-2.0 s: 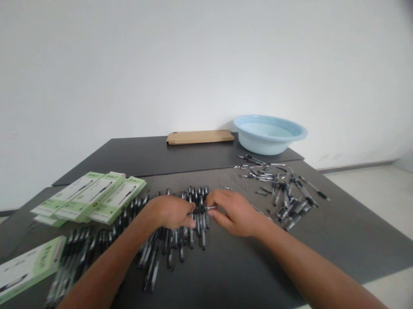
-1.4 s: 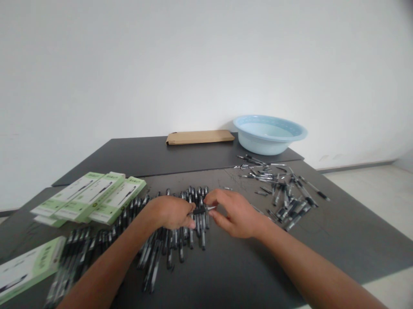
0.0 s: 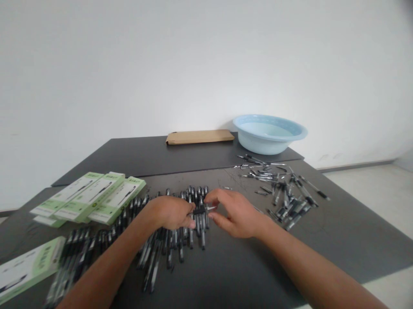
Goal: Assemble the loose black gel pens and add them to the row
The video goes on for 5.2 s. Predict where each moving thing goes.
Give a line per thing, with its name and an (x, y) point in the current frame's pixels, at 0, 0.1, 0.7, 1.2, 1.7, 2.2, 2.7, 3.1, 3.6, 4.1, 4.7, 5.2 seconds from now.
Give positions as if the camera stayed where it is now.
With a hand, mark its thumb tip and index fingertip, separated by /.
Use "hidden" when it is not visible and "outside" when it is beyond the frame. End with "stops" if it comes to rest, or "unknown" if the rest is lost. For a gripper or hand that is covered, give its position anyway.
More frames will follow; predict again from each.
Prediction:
clear pen cap with black clip: (266, 191) (266, 191) (266, 191) (266, 191) (266, 191) (266, 191) (266, 191) (266, 191) (266, 191) (266, 191) (267, 188) (273, 174)
right hand: (211, 217)/(208, 207) (212, 216)/(209, 207) (211, 215)/(210, 210) (211, 215)/(211, 211) (211, 220)/(209, 209) (211, 216)/(210, 213) (210, 216)/(210, 216) (210, 216)/(209, 214) (220, 206)/(217, 196) (267, 182)/(269, 183) (267, 188)/(269, 189) (270, 175)/(270, 175)

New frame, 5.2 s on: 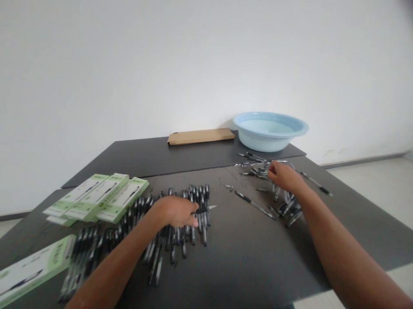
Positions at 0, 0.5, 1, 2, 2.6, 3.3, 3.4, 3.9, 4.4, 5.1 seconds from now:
clear pen cap with black clip: (270, 171) (230, 183) (221, 201) (217, 211) (227, 195) (234, 198) (233, 199) (230, 200) (223, 203) (225, 202)
left hand: (195, 225)/(196, 211) (196, 225)/(198, 212) (196, 226)/(196, 219) (197, 228)/(197, 218) (197, 225)/(199, 211) unknown
right hand: (269, 172)/(270, 172) (235, 186)/(229, 179) (219, 213)/(215, 203) (217, 216)/(216, 213) (227, 200)/(222, 197) (227, 205)/(224, 201) (227, 206)/(224, 203) (222, 209)/(219, 206) stops

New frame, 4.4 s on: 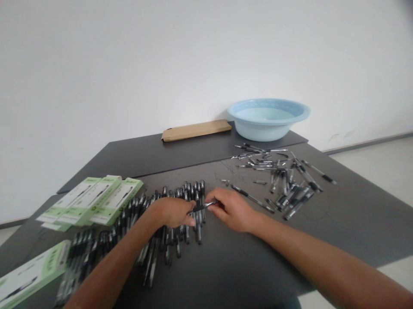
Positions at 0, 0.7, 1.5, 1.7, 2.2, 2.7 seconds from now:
left hand: (192, 224)/(194, 209) (193, 223)/(195, 200) (189, 223)/(196, 195) (192, 224)/(198, 198) unknown
right hand: (211, 209)/(207, 206) (210, 208)/(208, 206) (210, 217)/(206, 215) (210, 217)/(206, 212) (211, 215)/(207, 210) (212, 208)/(208, 203)

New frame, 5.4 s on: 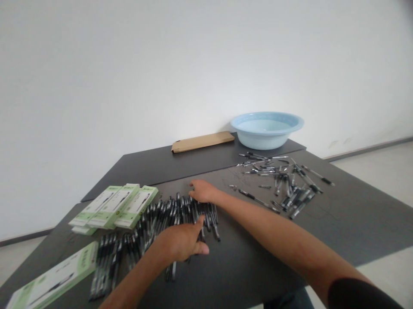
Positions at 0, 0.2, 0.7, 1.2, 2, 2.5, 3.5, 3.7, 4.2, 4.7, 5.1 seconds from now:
left hand: (205, 251)/(202, 219) (203, 252)/(201, 221) (198, 249)/(198, 218) (198, 246)/(198, 217) stops
right hand: (191, 193)/(189, 187) (194, 190)/(192, 186) (235, 166)/(232, 166) (247, 185)/(250, 185) (258, 169)/(257, 168) (250, 172)/(249, 172) (250, 171)/(251, 170) (251, 173)/(252, 169) (254, 168)/(255, 168) (251, 166)/(253, 166) (251, 165)/(252, 166)

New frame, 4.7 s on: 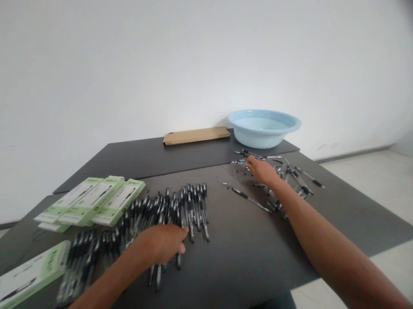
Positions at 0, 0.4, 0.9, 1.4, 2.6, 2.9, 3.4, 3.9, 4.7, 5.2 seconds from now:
right hand: (247, 164)/(248, 165) (247, 164)/(248, 165) (246, 167)/(247, 167) (247, 170)/(249, 168) (246, 172)/(245, 169) (247, 172)/(247, 173) (249, 172)/(250, 171) stops

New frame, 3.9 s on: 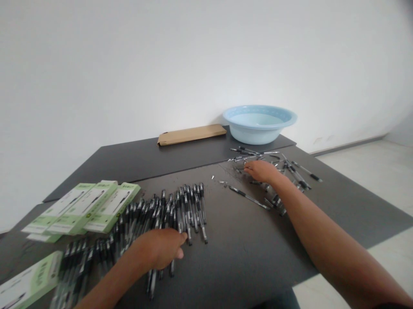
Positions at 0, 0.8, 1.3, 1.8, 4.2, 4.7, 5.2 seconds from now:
pen barrel with black grip: hidden hidden hidden hidden (215, 184) (197, 188) (190, 200)
thin black ink refill: hidden hidden hidden hidden (269, 178) (269, 178) (241, 176)
left hand: (178, 255)/(185, 244) (177, 255)/(184, 243) (177, 255)/(185, 241) (176, 255)/(185, 240) (215, 201)/(214, 192) (199, 200)/(197, 179) (192, 211)/(192, 187)
right hand: (245, 170)/(246, 172) (249, 168)/(249, 170) (247, 169)/(248, 170) (246, 169)/(247, 166) (223, 186)/(220, 181) (226, 178)/(223, 175) (243, 175)/(242, 172)

